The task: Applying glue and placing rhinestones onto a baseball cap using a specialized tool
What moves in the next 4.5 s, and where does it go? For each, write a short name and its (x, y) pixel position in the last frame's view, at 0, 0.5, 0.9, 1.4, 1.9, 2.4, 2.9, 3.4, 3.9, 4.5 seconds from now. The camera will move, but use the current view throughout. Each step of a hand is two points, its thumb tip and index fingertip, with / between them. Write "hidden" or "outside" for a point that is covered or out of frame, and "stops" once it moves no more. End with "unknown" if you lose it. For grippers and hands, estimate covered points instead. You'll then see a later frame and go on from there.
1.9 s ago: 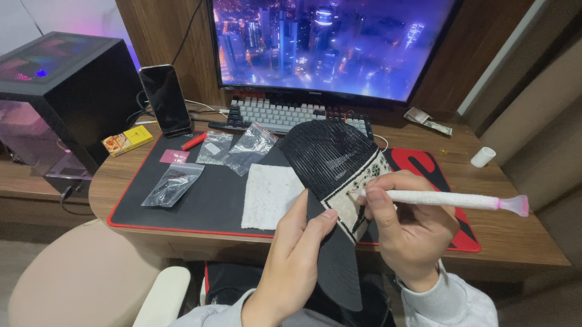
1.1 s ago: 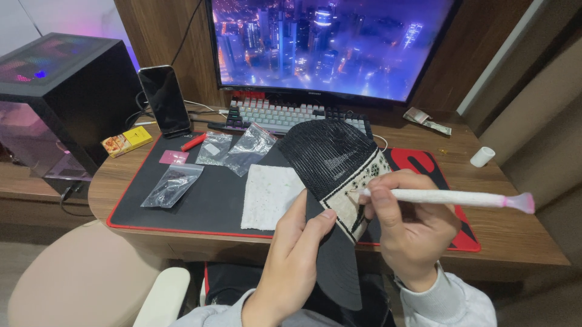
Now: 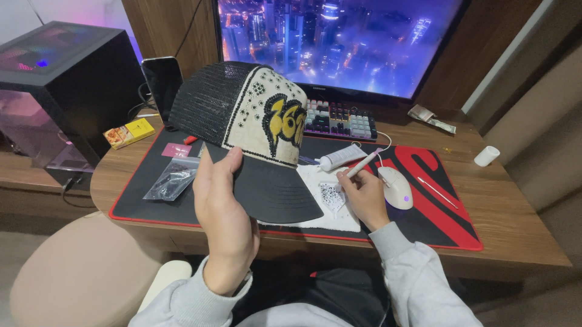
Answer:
black and cream baseball cap: (247, 138) (258, 141) (260, 143) (264, 145) (312, 169) (334, 180) stops
white rhinestone picker pen with pink gem end: (360, 165) (358, 167) (357, 166) (362, 164) (446, 196) (443, 234) stops
left hand: (235, 165)/(232, 147) (240, 161)/(243, 143) (244, 160)/(244, 140) (245, 165)/(236, 152) (305, 187)/(311, 160) (328, 212)/(331, 170) (329, 216)/(335, 176) stops
right hand: (338, 174)/(339, 176) (338, 175)/(338, 177) (338, 176)/(338, 179) (342, 172)/(342, 177) (382, 185)/(380, 184) (379, 208)/(376, 201) (375, 210)/(375, 202) stops

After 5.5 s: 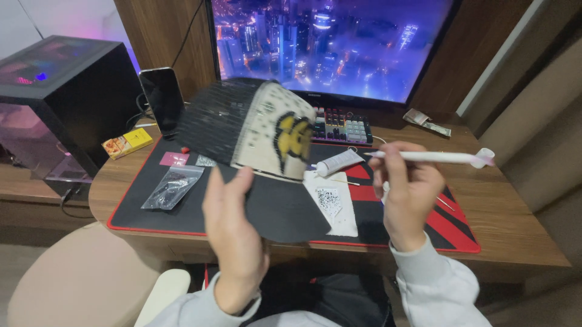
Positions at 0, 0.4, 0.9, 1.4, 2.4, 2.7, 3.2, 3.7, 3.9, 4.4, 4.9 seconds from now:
black and cream baseball cap: (257, 154) (232, 144) (243, 147) (247, 149) (282, 163) (313, 178) (328, 187) stops
white rhinestone picker pen with pink gem end: (427, 157) (350, 170) (352, 171) (351, 171) (401, 150) (426, 174) (433, 228) (430, 237) (430, 238) (426, 239) (424, 239)
left hand: (242, 179)/(234, 161) (223, 168)/(222, 135) (232, 170)/(226, 139) (236, 171)/(231, 142) (273, 178)/(279, 164) (304, 197)/(315, 174) (322, 217)/(327, 180) (321, 218)/(327, 182) (321, 219)/(323, 179) (322, 219)/(330, 185) (321, 218)/(327, 182)
right hand: (390, 148)/(385, 151) (329, 180)/(330, 183) (334, 178)/(334, 183) (334, 179)/(335, 184) (384, 150)/(377, 162) (387, 175)/(377, 179) (371, 204)/(367, 201) (364, 208)/(363, 203) (363, 208)/(361, 203) stops

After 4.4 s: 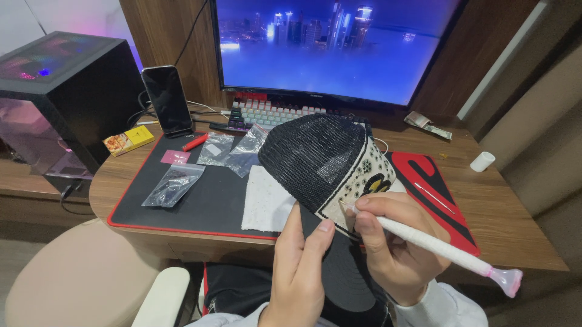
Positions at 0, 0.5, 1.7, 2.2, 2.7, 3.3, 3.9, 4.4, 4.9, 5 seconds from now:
black and cream baseball cap: (330, 191) (330, 191) (261, 153) (268, 155) (272, 157) (279, 161) (335, 195) stops
white rhinestone picker pen with pink gem end: (432, 243) (431, 244) (365, 165) (355, 172) (355, 172) (374, 162) (444, 214) (441, 223) (440, 225) (438, 227)
left hand: (328, 221)/(335, 187) (327, 221)/(333, 184) (246, 168)/(244, 142) (251, 173)/(236, 162) (256, 174)/(246, 161) (264, 174)/(266, 153) (329, 213)/(342, 207) (330, 214)/(343, 207) (329, 214)/(337, 218) (329, 214)/(339, 217)
right hand: (366, 211)/(364, 207) (365, 211)/(365, 206) (346, 168)/(344, 169) (338, 179)/(339, 183) (337, 179)/(339, 185) (353, 166)/(352, 170) (382, 196)/(380, 195) (380, 201)/(379, 200) (375, 203)/(376, 199) (374, 203)/(374, 200)

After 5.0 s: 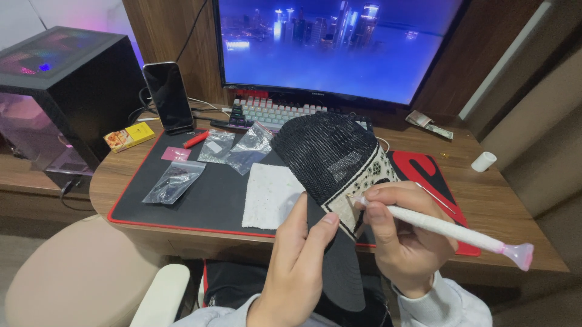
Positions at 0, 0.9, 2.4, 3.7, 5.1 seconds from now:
black and cream baseball cap: (336, 194) (336, 192) (187, 116) (196, 118) (328, 185)
white rhinestone picker pen with pink gem end: (442, 227) (449, 223) hidden hidden (376, 219)
metal tweezers: hidden hidden (304, 165) (316, 173) (370, 179)
left hand: (331, 213)/(341, 216) (328, 209)/(341, 199) (149, 128)/(146, 140) (159, 129)/(155, 148) (317, 195)/(333, 182)
right hand: (377, 202)/(377, 199) (387, 199)/(387, 197) (322, 161)/(318, 160) (306, 173)/(303, 174) (370, 189)/(374, 177)

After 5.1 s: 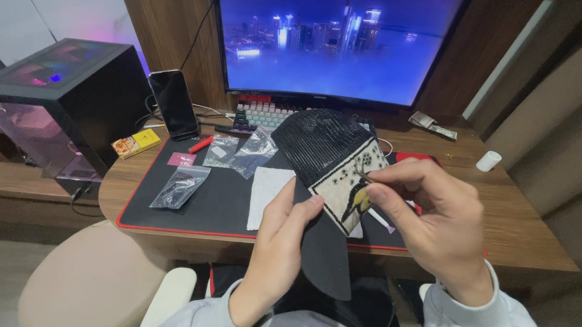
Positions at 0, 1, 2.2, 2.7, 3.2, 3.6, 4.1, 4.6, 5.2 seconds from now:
black and cream baseball cap: (330, 186) (334, 189) (330, 196) (330, 195) (330, 196) (330, 195) (320, 177) (326, 178) (328, 180)
metal tweezers: (371, 180) (442, 174) (395, 193) (398, 193) (397, 195) (398, 194) (379, 214) (377, 230) (385, 227)
left hand: (319, 197)/(335, 183) (320, 202)/(339, 182) (319, 202)/(337, 189) (321, 203)/(337, 192) (320, 203)/(338, 192) (319, 203)/(337, 193) (319, 200)/(310, 164) (327, 210)/(322, 187) (328, 213)/(322, 177)
right hand: (371, 189)/(375, 178) (433, 182)/(425, 163) (372, 185)/(368, 186) (373, 187)/(370, 187) (372, 187)/(369, 189) (374, 189)/(371, 189) (352, 204)/(359, 195) (350, 212)/(358, 214) (359, 211)/(367, 212)

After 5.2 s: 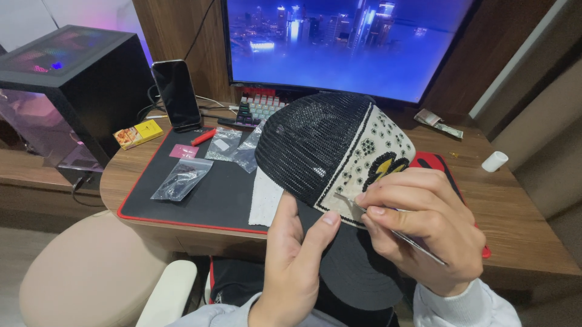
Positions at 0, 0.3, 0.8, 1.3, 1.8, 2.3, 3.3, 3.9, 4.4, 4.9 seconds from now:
black and cream baseball cap: (334, 179) (334, 179) (332, 180) (333, 182) (333, 184) (334, 183) (347, 206) (357, 230) (345, 252) (345, 253)
metal tweezers: (393, 230) (393, 231) (401, 234) (407, 230) (402, 228) (402, 228) (429, 222) (445, 202) (411, 211) (410, 213)
left hand: (334, 213)/(327, 175) (334, 214)/(328, 178) (332, 213)/(329, 187) (332, 213)/(328, 177) (332, 215)/(329, 187) (332, 213)/(328, 180) (335, 219)/(342, 205) (340, 229)/(361, 192) (326, 231)/(346, 208) (325, 232)/(348, 207)
right hand: (366, 212)/(374, 213) (367, 214)/(372, 214) (374, 223)/(376, 217) (377, 219)/(378, 212) (373, 217)/(374, 209) (372, 218)/(373, 209) (394, 204)/(392, 210) (410, 205)/(408, 200) (388, 224)/(380, 219) (389, 224)/(378, 222)

